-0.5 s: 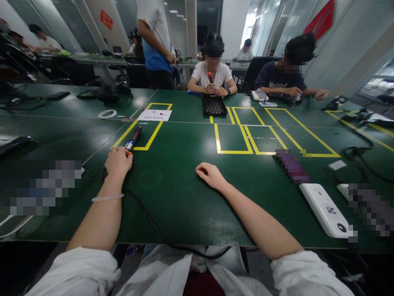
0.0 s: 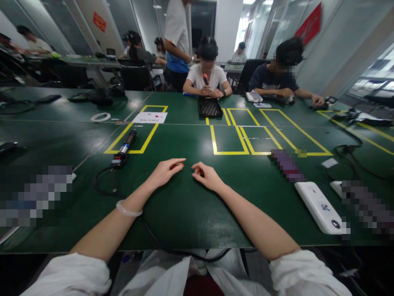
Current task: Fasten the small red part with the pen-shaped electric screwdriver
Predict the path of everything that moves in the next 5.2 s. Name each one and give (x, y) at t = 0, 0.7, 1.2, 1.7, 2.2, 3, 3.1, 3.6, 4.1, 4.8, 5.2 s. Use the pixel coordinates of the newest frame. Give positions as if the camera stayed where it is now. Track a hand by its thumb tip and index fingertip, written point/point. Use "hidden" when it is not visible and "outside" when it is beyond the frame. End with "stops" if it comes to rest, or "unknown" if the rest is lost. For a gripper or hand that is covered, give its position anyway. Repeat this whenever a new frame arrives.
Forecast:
pen-shaped electric screwdriver: (126, 146) (126, 146) (126, 146) (126, 146) (127, 144) (139, 147) (148, 148) (188, 158) (191, 160) stops
left hand: (182, 167)/(185, 160) (191, 172)/(195, 163) (192, 174)/(193, 172) (191, 173)/(192, 172) (136, 155)/(126, 148) (146, 160)/(138, 157) (153, 161)/(146, 156) (187, 175)/(185, 162) (189, 178)/(189, 164) (191, 178)/(190, 163) (189, 175)/(188, 161)

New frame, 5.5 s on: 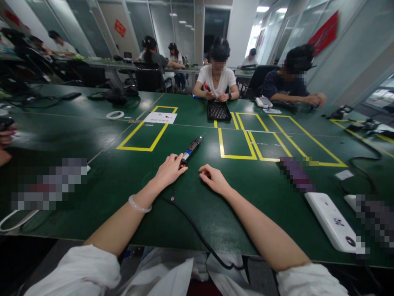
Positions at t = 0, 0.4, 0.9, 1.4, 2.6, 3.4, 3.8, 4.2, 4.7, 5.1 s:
pen-shaped electric screwdriver: (190, 151) (159, 144) (142, 141) (142, 140) (140, 143) (140, 143) (140, 143) (141, 142) (156, 145) (188, 155)
left hand: (186, 168)/(184, 156) (158, 156)/(154, 148) (141, 154)/(136, 146) (140, 151)/(137, 150) (197, 176)/(200, 172) (197, 175)/(198, 173) (163, 153)/(161, 146) (142, 155)/(135, 149) (158, 160)/(153, 152) (186, 173)/(186, 159)

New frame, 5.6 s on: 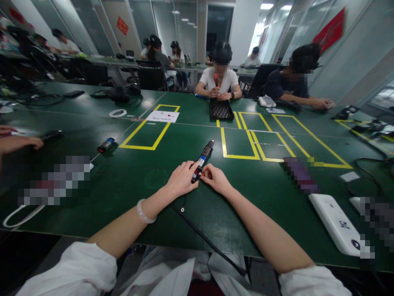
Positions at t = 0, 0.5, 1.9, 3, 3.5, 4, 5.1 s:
pen-shaped electric screwdriver: (203, 161) (202, 159) (154, 141) stops
left hand: (197, 181)/(201, 164) (201, 176)/(200, 162) (152, 154)/(149, 144) (197, 172)/(203, 164) (200, 175)/(205, 165) (202, 178)/(204, 173) (153, 156)/(146, 147)

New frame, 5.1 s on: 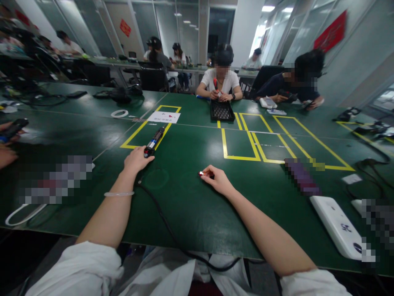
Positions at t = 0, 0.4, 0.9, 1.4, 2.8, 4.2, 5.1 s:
pen-shaped electric screwdriver: (154, 142) (157, 143) (189, 153) (205, 162) (209, 160) (149, 139) (148, 142)
left hand: (154, 156)/(147, 148) (159, 159)/(153, 151) (185, 171)/(184, 158) (198, 181)/(201, 166) (201, 176)/(200, 163) (146, 151)/(143, 151) (198, 174)/(203, 166)

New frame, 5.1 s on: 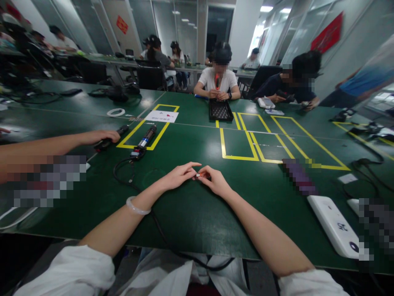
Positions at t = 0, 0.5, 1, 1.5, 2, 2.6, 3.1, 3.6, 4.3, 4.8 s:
pen-shaped electric screwdriver: (145, 142) (145, 142) (145, 142) (145, 140) (151, 142) (195, 156) (201, 161) (202, 159) (166, 141) (148, 138)
left hand: (197, 174)/(201, 167) (199, 176)/(200, 174) (194, 170)/(195, 170) (146, 155)/(139, 148) (154, 158)/(148, 151) (190, 176)/(191, 161) (196, 182)/(199, 165) (199, 176)/(199, 162) (165, 155)/(159, 147) (147, 152)/(142, 145)

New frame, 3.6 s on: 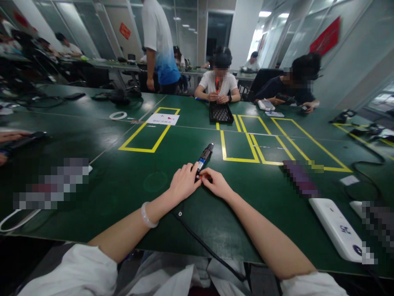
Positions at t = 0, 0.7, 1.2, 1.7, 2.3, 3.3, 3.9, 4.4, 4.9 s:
pen-shaped electric screwdriver: (203, 161) (167, 144) (150, 140) (151, 140) (149, 143) (149, 143) (149, 143) (149, 142) (163, 148)
left hand: (200, 178)/(199, 164) (167, 157)/(160, 150) (149, 154)/(143, 147) (159, 153)/(157, 151) (199, 180)/(205, 168) (201, 180)/(202, 177) (180, 159)/(181, 155) (150, 156)/(143, 149) (165, 163)/(161, 152)

